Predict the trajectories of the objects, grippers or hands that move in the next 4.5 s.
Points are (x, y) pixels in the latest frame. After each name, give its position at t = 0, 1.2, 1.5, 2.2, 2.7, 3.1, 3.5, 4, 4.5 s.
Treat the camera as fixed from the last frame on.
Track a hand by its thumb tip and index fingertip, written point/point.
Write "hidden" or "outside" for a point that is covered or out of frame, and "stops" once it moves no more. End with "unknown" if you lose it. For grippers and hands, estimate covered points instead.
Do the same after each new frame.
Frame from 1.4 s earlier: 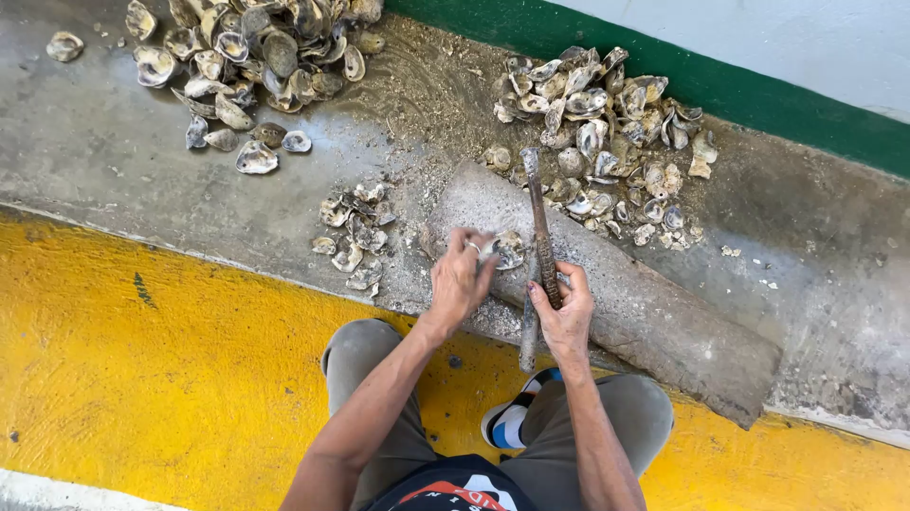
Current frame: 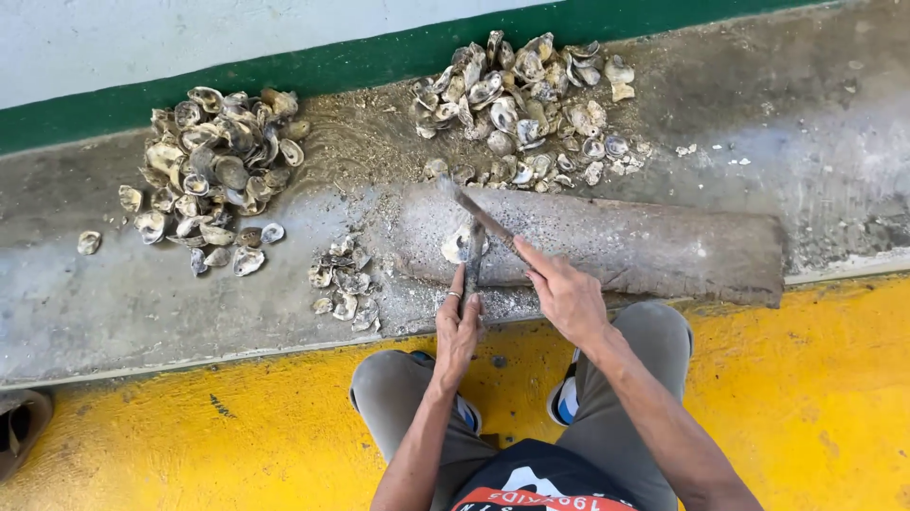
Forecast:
hammer with rusty metal handle: (491, 224) (470, 226) (500, 203) (534, 192) (531, 193) (529, 200) (532, 200) (530, 200) (543, 186)
gray metal punch bar: (472, 263) (504, 298) (534, 283) (551, 271) (544, 272) (545, 277) (545, 275) (546, 274) (545, 261)
large pale oval oyster shell: (461, 244) (469, 260) (436, 245) (328, 225) (244, 133) stops
small brownish oyster shell: hidden hidden hidden hidden (452, 171) (452, 171) (452, 171) (452, 166) (477, 231)
left hand: (476, 296)/(460, 265) (463, 257)/(453, 254) (424, 248)/(417, 244) (302, 225)/(304, 223) (380, 176)/(381, 171) (422, 173)/(422, 150) (440, 158)/(436, 143) (450, 162)/(450, 163) (475, 253)/(483, 236)
right hand: (531, 275)/(521, 239) (489, 273)/(497, 239) (521, 260)/(523, 228) (540, 256)/(557, 227) (534, 253)/(549, 224) (533, 255)/(548, 225) (533, 253)/(548, 223) (533, 253)/(547, 223) (537, 248)/(555, 215)

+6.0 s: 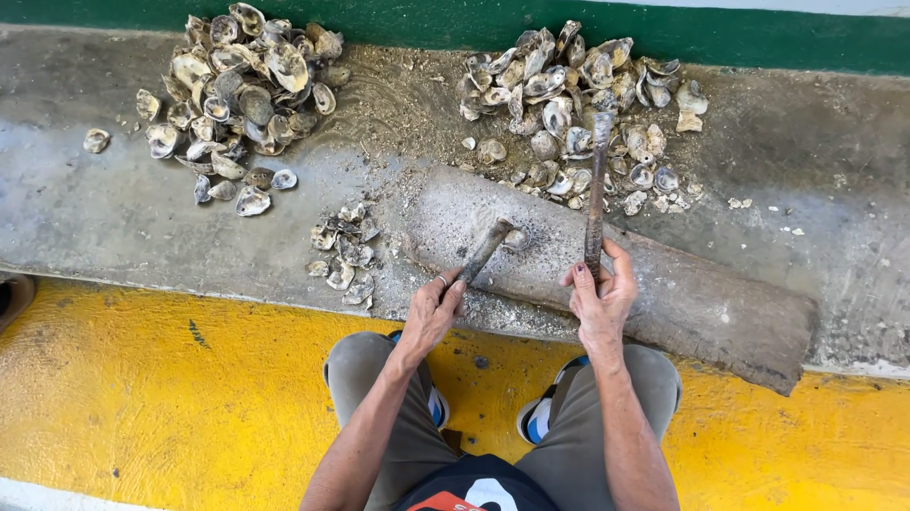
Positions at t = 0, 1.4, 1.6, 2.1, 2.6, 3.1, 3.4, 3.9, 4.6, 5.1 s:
hammer with rusty metal handle: (596, 202) (526, 227) (531, 240) (523, 235) (525, 239) (529, 252) (557, 222) (560, 219) (524, 217) (524, 216)
gray metal punch bar: (479, 257) (489, 249) (489, 250) (485, 247) (491, 248) (487, 253) (490, 249) (489, 249) (509, 283) (521, 287)
left hand: (461, 283)/(459, 268) (475, 270)/(470, 254) (476, 269)/(472, 254) (470, 268)/(466, 252) (479, 269)/(474, 253) (477, 271)/(474, 252) (475, 270)/(470, 256) (474, 268)/(469, 255) (506, 309)/(485, 274) (523, 323)/(505, 275)
right hand: (578, 265)/(595, 239) (559, 294)/(558, 258) (555, 295)/(551, 262) (551, 290)/(550, 253) (542, 302)/(548, 255) (549, 303)/(547, 261) (573, 298)/(581, 253) (570, 292)/(578, 259) (507, 276)/(535, 244) (516, 278)/(538, 242)

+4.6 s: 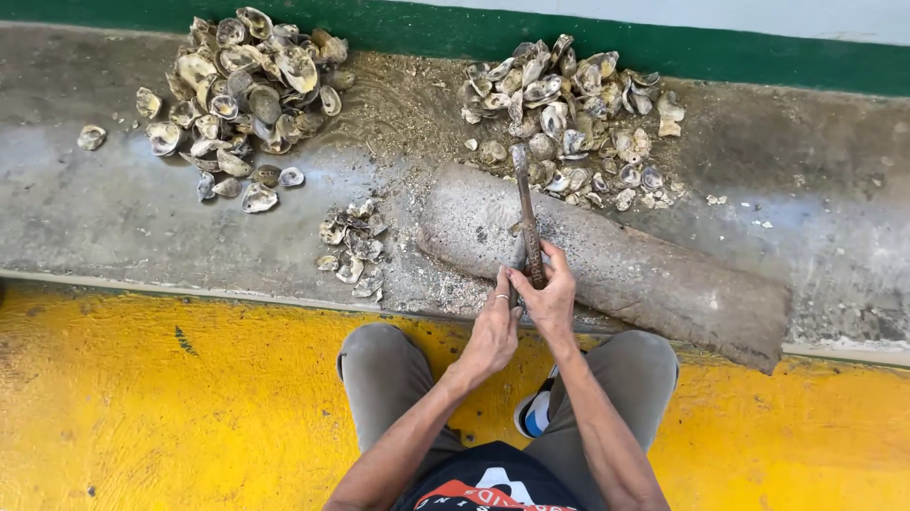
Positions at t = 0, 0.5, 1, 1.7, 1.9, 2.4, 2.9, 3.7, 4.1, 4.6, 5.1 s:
hammer with rusty metal handle: (528, 216) (528, 215) (580, 212) (620, 212) (616, 212) (601, 198) (595, 213) (586, 210) (585, 210) (586, 211) (570, 202)
gray metal punch bar: (516, 277) (525, 281) (556, 308) (583, 303) (588, 299) (586, 276) (577, 280) (568, 278) stops
small brownish oyster shell: hidden hidden (522, 240) (506, 252) (502, 246) (492, 239) (417, 198) hidden hidden hidden hidden
small round oyster shell with white inside: (492, 152) (492, 152) (492, 152) (492, 152) (492, 152) (492, 152) (492, 152) (489, 148) (487, 144) (518, 183) (526, 222)
left hand: (514, 301)/(497, 266) (528, 315)/(509, 271) (528, 255)/(522, 219) (491, 234)/(514, 234) (500, 230)/(513, 227) (504, 242)/(491, 225) (413, 189)/(416, 190) (492, 159)/(494, 144) (481, 152)/(488, 144) (504, 184)/(506, 176) (510, 217)/(513, 211)
right hand: (513, 271)/(537, 242) (521, 272)/(540, 239) (554, 290)/(570, 256) (581, 292)/(605, 255) (587, 287)/(610, 251) (583, 263)/(604, 229) (578, 259)/(593, 239) (566, 262)/(585, 240) (567, 262)/(585, 238) (567, 262)/(585, 238) (562, 265)/(576, 231)

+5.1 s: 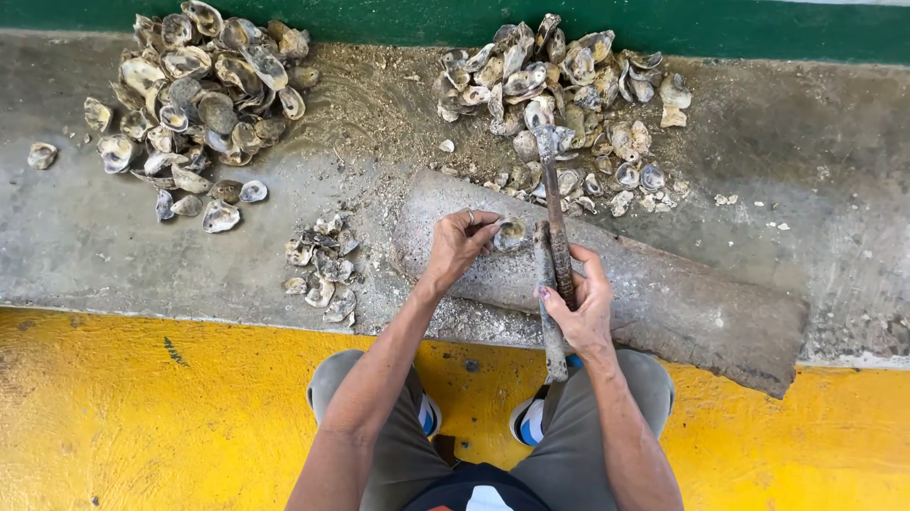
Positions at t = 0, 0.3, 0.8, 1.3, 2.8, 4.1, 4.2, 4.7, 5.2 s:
hammer with rusty metal handle: (555, 216) (547, 222) (532, 221) (515, 226) (551, 214) (536, 228) (536, 227) (538, 223) (538, 244)
gray metal punch bar: (549, 301) (544, 303) (536, 300) (522, 296) (498, 249) (494, 242) (496, 240) stops
left hand: (493, 225)/(497, 218) (496, 228)/(500, 221) (505, 231)/(507, 222) (496, 244)/(495, 218) (490, 272)/(488, 250) (483, 260)/(488, 244) (483, 258)/(490, 247) (489, 253)/(492, 241) (489, 252)/(491, 238)
right hand: (544, 289)/(561, 249) (541, 289)/(554, 252) (529, 290)/(546, 249) (516, 293)/(537, 249) (552, 267)/(558, 243) (553, 288)/(562, 250) (555, 284)/(561, 245) (564, 284)/(561, 243) (568, 291)/(558, 258)

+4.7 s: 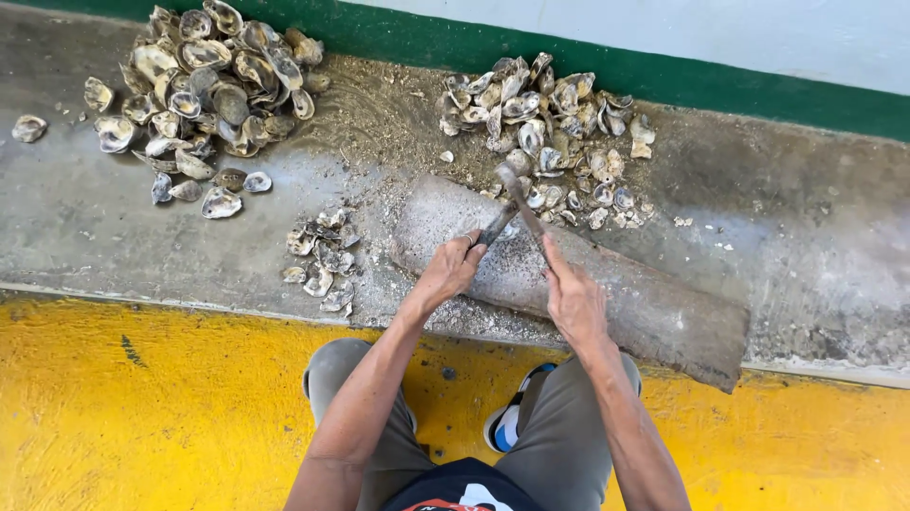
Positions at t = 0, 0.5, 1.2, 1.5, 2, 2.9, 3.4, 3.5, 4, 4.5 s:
hammer with rusty metal handle: (529, 219) (535, 229) (532, 214) (565, 197) (516, 206) (531, 203) (534, 192) (537, 190) (572, 175) (531, 191)
gray metal punch bar: (491, 233) (490, 233) (494, 228) (494, 229) (504, 264) (516, 274) (525, 262) (527, 262) (547, 252) (520, 254)
small round oyster shell with white inside: hidden hidden hidden hidden hidden (500, 232) (504, 212) (507, 212) (480, 213) (457, 240)
left hand: (482, 245)/(483, 237) (481, 246)/(481, 236) (485, 242)/(483, 232) (484, 245)/(483, 238) (503, 276)/(494, 251) (498, 227)/(488, 223) (489, 215)/(504, 200) (492, 215)/(504, 199) (474, 217)/(480, 193) (444, 233)/(443, 227)
right hand: (548, 274)/(548, 237) (557, 273)/(555, 238) (551, 269)/(551, 231) (573, 256)/(581, 225) (507, 261)/(530, 237) (516, 264)/(536, 231) (526, 261)/(540, 223) (528, 261)/(542, 223) (547, 249)/(566, 211) (519, 253)/(535, 222)

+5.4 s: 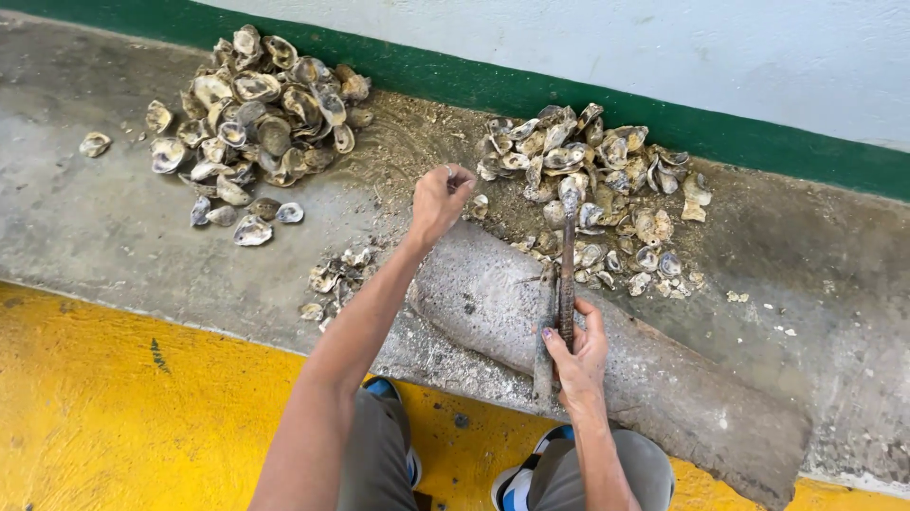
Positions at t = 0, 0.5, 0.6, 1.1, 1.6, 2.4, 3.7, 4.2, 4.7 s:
hammer with rusty metal handle: (567, 267) (570, 266) (573, 266) (587, 263) (549, 273) (544, 278) (521, 287) stops
gray metal punch bar: (545, 335) (548, 338) (550, 335) (554, 340) (541, 345) (539, 350) (524, 360) stops
small bluish-gray oyster shell: hidden (503, 177) (497, 176) (505, 292) (499, 305) (499, 303) (500, 303) (504, 299) (511, 299)
left hand: (470, 182)/(470, 177) (500, 186)/(497, 189) (500, 189)/(493, 193) (483, 301)/(485, 290) (483, 315)/(483, 300) (482, 316)/(484, 301) (485, 308)/(483, 300) (486, 299)/(489, 294) (524, 397)/(509, 356)
right hand: (545, 330)/(565, 303) (548, 327)/(567, 300) (551, 327)/(571, 300) (559, 327)/(583, 298) (539, 339)/(558, 307) (538, 345)/(559, 309) (521, 356)/(539, 313) (515, 358)/(537, 313) (515, 347)/(535, 314)

